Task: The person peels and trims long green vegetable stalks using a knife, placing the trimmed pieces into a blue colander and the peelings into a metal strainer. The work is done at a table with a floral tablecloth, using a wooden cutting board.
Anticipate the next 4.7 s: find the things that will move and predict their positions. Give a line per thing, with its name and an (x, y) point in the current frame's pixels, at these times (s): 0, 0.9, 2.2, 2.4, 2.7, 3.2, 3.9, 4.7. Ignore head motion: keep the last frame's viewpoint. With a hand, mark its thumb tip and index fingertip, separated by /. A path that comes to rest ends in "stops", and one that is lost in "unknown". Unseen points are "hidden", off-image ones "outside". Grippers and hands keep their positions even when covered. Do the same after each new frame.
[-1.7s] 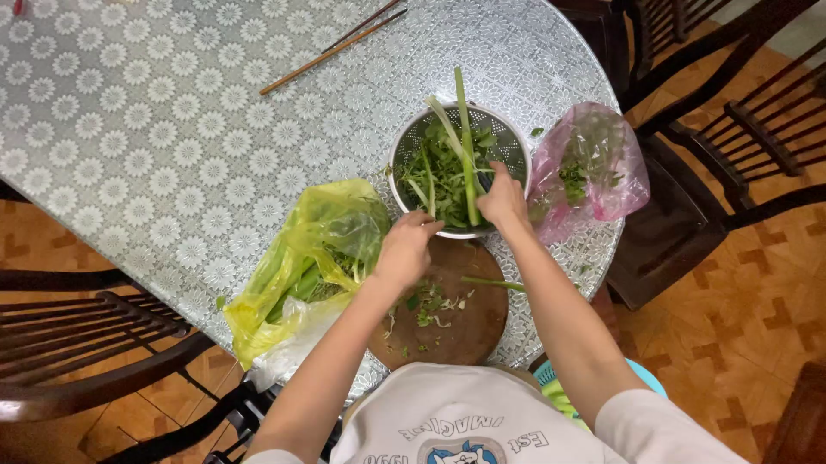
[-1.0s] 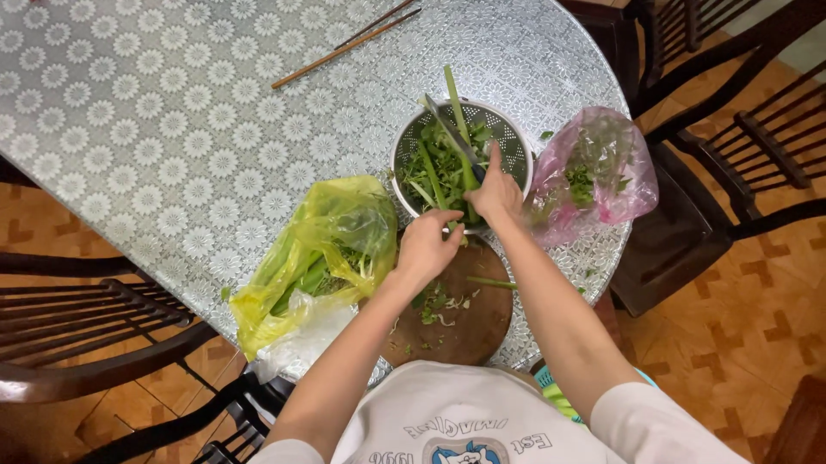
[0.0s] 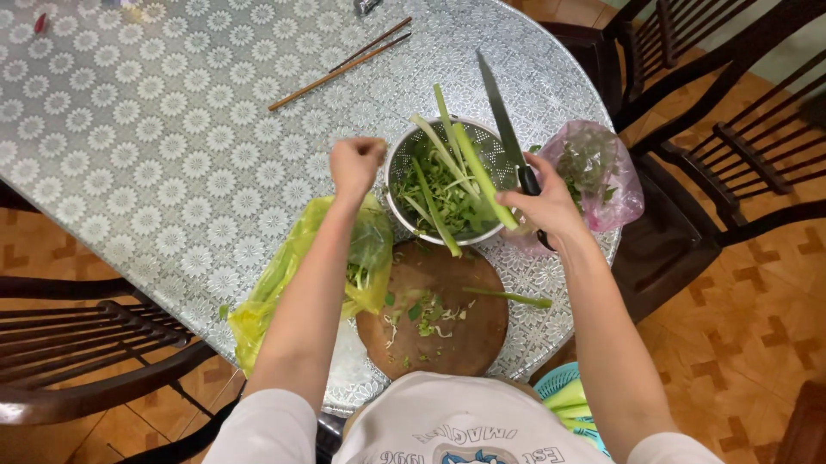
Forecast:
black-handled kitchen knife: (510, 142) (464, 165) (503, 61) (466, 115) (412, 191) (407, 190) (436, 109) (474, 115)
pale green peeled stalk: (484, 177) (429, 130) (412, 212) (407, 170) (417, 134) (420, 130) (431, 173) (420, 171)
left hand: (388, 150)/(389, 145) (430, 136)/(432, 137) (412, 225)/(417, 213) (407, 178)/(412, 174) (417, 142)/(428, 135) (421, 147)/(429, 135) (423, 183)/(431, 171) (401, 174)/(395, 168)
right hand: (497, 197)/(524, 153) (475, 198)/(478, 163) (514, 75)/(512, 110) (475, 135)/(479, 144) (443, 208)/(445, 163) (445, 209)/(438, 170) (471, 139)/(464, 123) (464, 164)/(492, 139)

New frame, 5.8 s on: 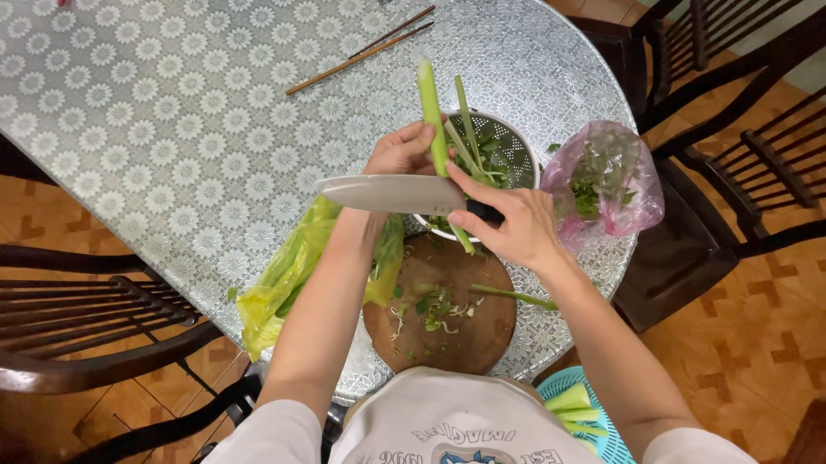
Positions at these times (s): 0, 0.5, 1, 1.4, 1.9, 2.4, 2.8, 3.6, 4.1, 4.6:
black-handled kitchen knife: (413, 196) (437, 145) (459, 112) (410, 193) (433, 153) (479, 93) (422, 174) (415, 199) (420, 178) (428, 179)
pale green peeled stalk: (432, 120) (438, 135) (414, 146) (424, 119) (442, 127) (421, 148) (422, 110) (430, 117) (441, 118) (448, 123)
left hand: (436, 126)/(443, 119) (436, 148)/(444, 142) (413, 160)/(416, 137) (428, 134)/(430, 113) (439, 148)/(443, 122) (425, 166)/(422, 138) (418, 132)/(420, 116) (425, 127)/(431, 114) (431, 140)/(443, 131) (434, 149)/(446, 139)
right hand: (453, 216)/(445, 171) (474, 165)/(456, 160) (481, 135)/(491, 113) (455, 211)/(449, 168) (473, 169)/(458, 166) (509, 107)/(500, 146) (465, 193)/(458, 148) (474, 218)/(462, 179) (470, 206)/(461, 169) (475, 203)/(469, 169)

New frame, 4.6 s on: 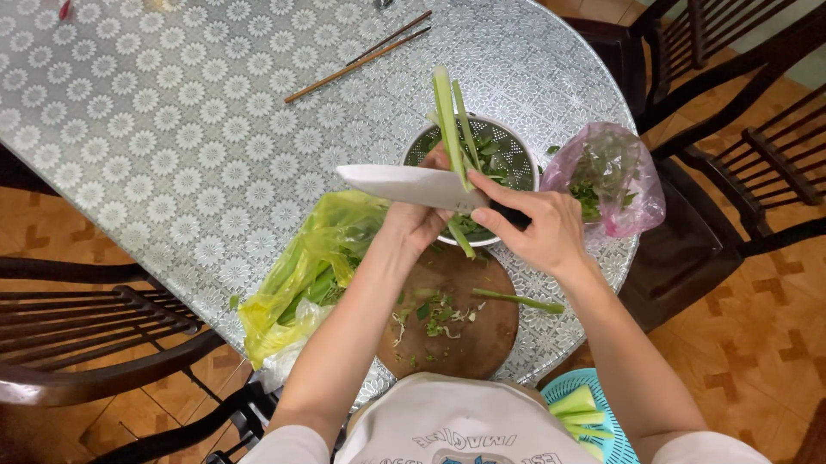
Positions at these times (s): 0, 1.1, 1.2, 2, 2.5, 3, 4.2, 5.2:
black-handled kitchen knife: (431, 189) (448, 130) (458, 109) (428, 198) (420, 216) (535, 64) (578, 102) (566, 166)
pale green peeled stalk: (450, 131) (477, 189) (482, 198) (427, 150) (435, 142) (435, 187) (466, 151) (490, 190)
left hand: (437, 158)/(449, 147) (468, 195)/(479, 184) (471, 206)/(481, 194) (420, 154)/(427, 150) (430, 148)/(436, 143) (435, 200)/(439, 187) (376, 147)/(362, 125) (488, 197)/(492, 181)
right hand: (479, 213)/(472, 179) (495, 159)/(492, 129) (500, 141)/(501, 113) (469, 215)/(465, 174) (466, 236)/(458, 196) (553, 99)/(547, 72) (508, 129)/(538, 120) (589, 206)/(529, 198)

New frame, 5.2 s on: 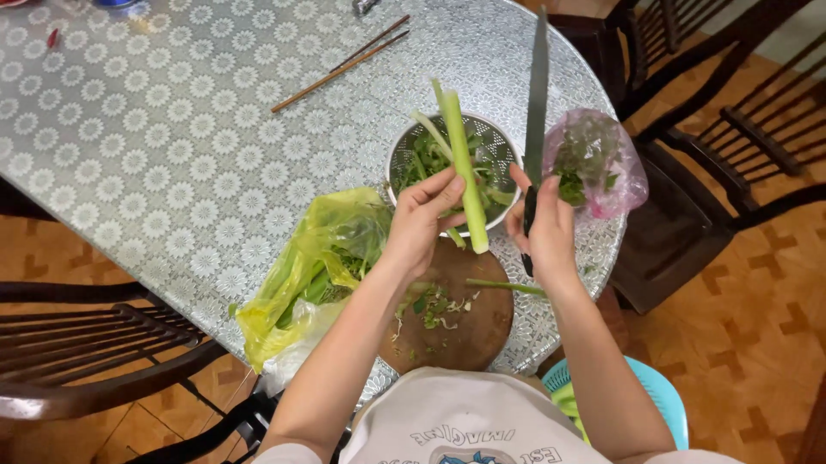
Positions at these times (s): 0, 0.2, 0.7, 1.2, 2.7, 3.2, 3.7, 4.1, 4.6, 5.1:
black-handled kitchen knife: (534, 142) (582, 192) (657, 385) (627, 422) (685, 455) (584, 340) (551, 311) (468, 250) (333, 204) (209, 180)
pale green peeled stalk: (465, 171) (515, 246) (593, 393) (597, 402) (570, 361) (456, 297) (431, 285) (353, 307) (285, 221) (245, 164)
blue plastic colander: (614, 412) (614, 412) (614, 412) (604, 427) (605, 375) (471, 306) (439, 290) (347, 311) (260, 205) (201, 155)
left hand: (462, 178)/(467, 163) (522, 250)/(520, 236) (596, 406)/(603, 384) (610, 399)/(616, 381) unknown
right hand: (559, 177)/(504, 178) (556, 232)/(548, 271) (602, 378)/(618, 387) (604, 435)/(626, 449) outside (549, 377)/(570, 369) (518, 345)/(535, 332) (455, 306)/(461, 268) (362, 264)/(362, 214) (264, 217)/(246, 190)

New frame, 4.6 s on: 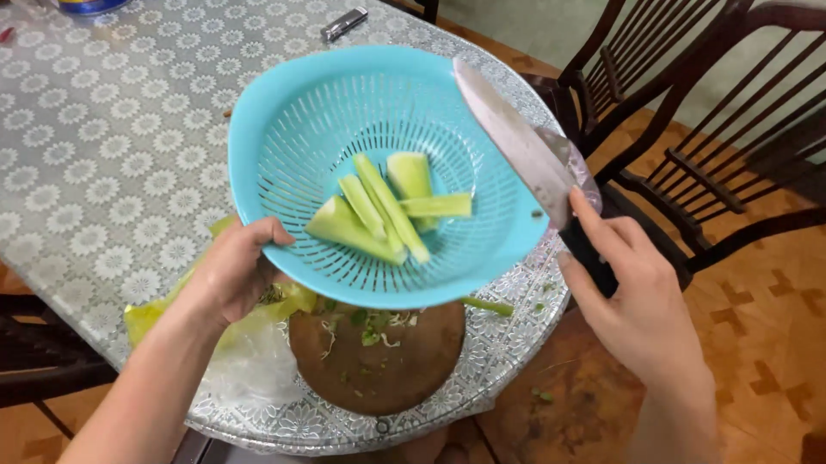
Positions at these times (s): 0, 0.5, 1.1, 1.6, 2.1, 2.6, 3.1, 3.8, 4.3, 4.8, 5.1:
black-handled kitchen knife: (532, 174) (390, 107) (352, 95) (374, 138) (378, 191) (403, 173) (394, 153) (505, 164) (637, 195) (605, 194) (584, 195)
pale green peeled stalk: (390, 208) (363, 130) (294, 89) (309, 136) (327, 112) stops
blue plastic colander: (387, 177) (336, 98) (251, 65) (279, 113) (301, 85) stops
yellow plastic bag of greens: (226, 309) (226, 309) (226, 309) (226, 309) (226, 309) (318, 250) (332, 249) (363, 236) (370, 220) (366, 212) (347, 216)
long green unpeeled stalk: hidden hidden hidden hidden hidden hidden (320, 242) (320, 242) (322, 226) (323, 217) (289, 211)
left hand: (289, 242)/(300, 226) (275, 164)/(273, 147) (260, 123)/(201, 131) (279, 163)/(233, 180) (331, 251)/(336, 229) (353, 227)/(363, 224) (342, 265)/(328, 241) (293, 261)/(280, 222) (339, 230)/(345, 215) (280, 263)/(268, 233) (234, 241)/(229, 224)
right hand: (561, 261)/(573, 193) (452, 172)/(438, 130) (403, 152)/(393, 116) (417, 181)/(412, 153) (413, 237)/(408, 204) (425, 227)/(431, 183) (422, 227)/(437, 158) (508, 244)/(516, 231) (604, 258)/(619, 259) (571, 258)/(583, 261) (556, 263)/(567, 267)

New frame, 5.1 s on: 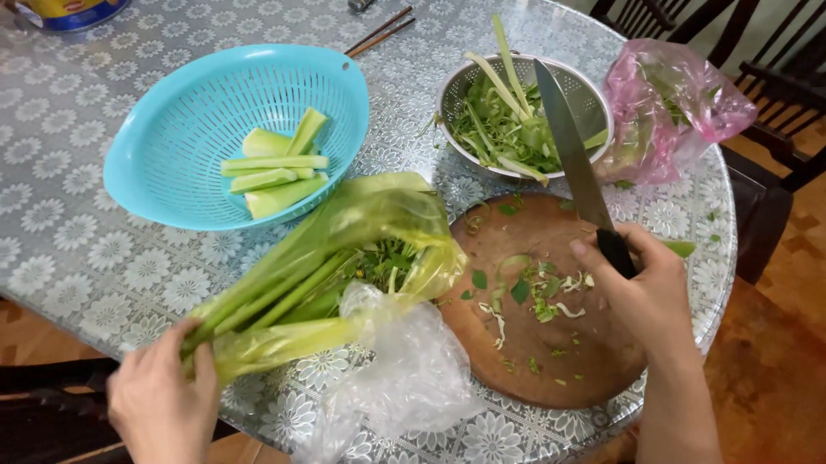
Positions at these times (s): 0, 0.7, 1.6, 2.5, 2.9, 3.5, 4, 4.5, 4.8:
black-handled kitchen knife: (578, 168) (340, 142) (518, 86) (547, 268) (536, 238) (481, 258) (501, 261) (502, 266) (496, 257)
yellow plastic bag of greens: (333, 268) (333, 292) (363, 325) stops
long green unpeeled stalk: (265, 281) (290, 278) (413, 107) (577, 284) (527, 254) (500, 160) (509, 164) (520, 167) (518, 173)
left hand: (206, 341)/(195, 322) (272, 291)/(241, 275) (381, 178)/(378, 122) (470, 304)/(472, 280) (476, 262)/(477, 236) (486, 133)/(485, 119) (489, 141)/(489, 131) (504, 151)/(499, 127) (495, 164)/(491, 131)
right hand: (576, 247)/(587, 249) (396, 264)/(393, 208) outside (593, 351)/(574, 300) (576, 292)/(551, 257) (549, 304)/(553, 235) (572, 311)/(573, 245) (574, 315)/(574, 249) (571, 307)/(573, 243)

